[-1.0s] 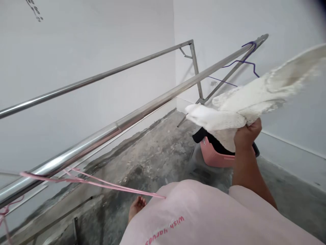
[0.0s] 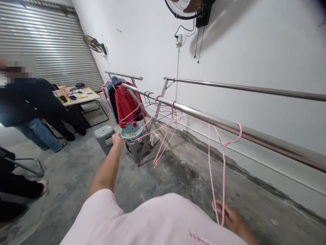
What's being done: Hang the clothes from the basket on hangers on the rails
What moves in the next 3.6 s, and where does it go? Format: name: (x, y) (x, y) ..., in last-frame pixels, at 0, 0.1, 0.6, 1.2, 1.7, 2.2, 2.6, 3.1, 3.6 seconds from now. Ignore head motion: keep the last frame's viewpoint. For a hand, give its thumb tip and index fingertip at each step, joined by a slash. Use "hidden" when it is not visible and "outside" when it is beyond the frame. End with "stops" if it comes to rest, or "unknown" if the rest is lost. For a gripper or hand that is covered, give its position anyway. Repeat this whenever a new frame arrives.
bunch of pink and purple hangers: (149, 124) (146, 123) (152, 122) (205, 156) outside hidden hidden hidden hidden
pink plastic hanger: (218, 170) (218, 170) (218, 170) (232, 185) hidden hidden hidden hidden hidden
left hand: (120, 132)/(121, 133) (119, 120)/(119, 121) (125, 103)/(138, 106) (218, 137)/(218, 128) unknown
right hand: (218, 203)/(214, 197) (220, 199)/(215, 191) (235, 211)/(223, 201) (256, 231)/(228, 196) unknown

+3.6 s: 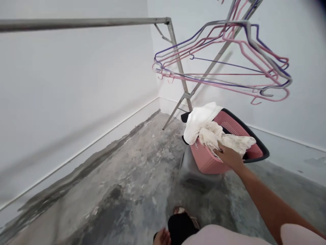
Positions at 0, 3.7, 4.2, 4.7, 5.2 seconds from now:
white garment: (199, 118) outside outside (167, 244) outside

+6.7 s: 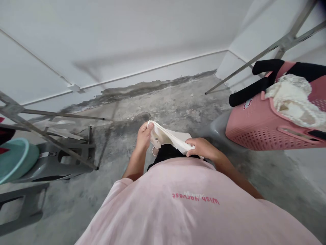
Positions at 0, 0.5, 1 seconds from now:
white garment: (171, 139) (174, 140) (171, 145)
left hand: (152, 123)/(154, 127) (155, 124)/(158, 125) (147, 129)/(151, 144)
right hand: (187, 154)/(185, 148) (194, 141)/(195, 143) (191, 156)/(189, 157)

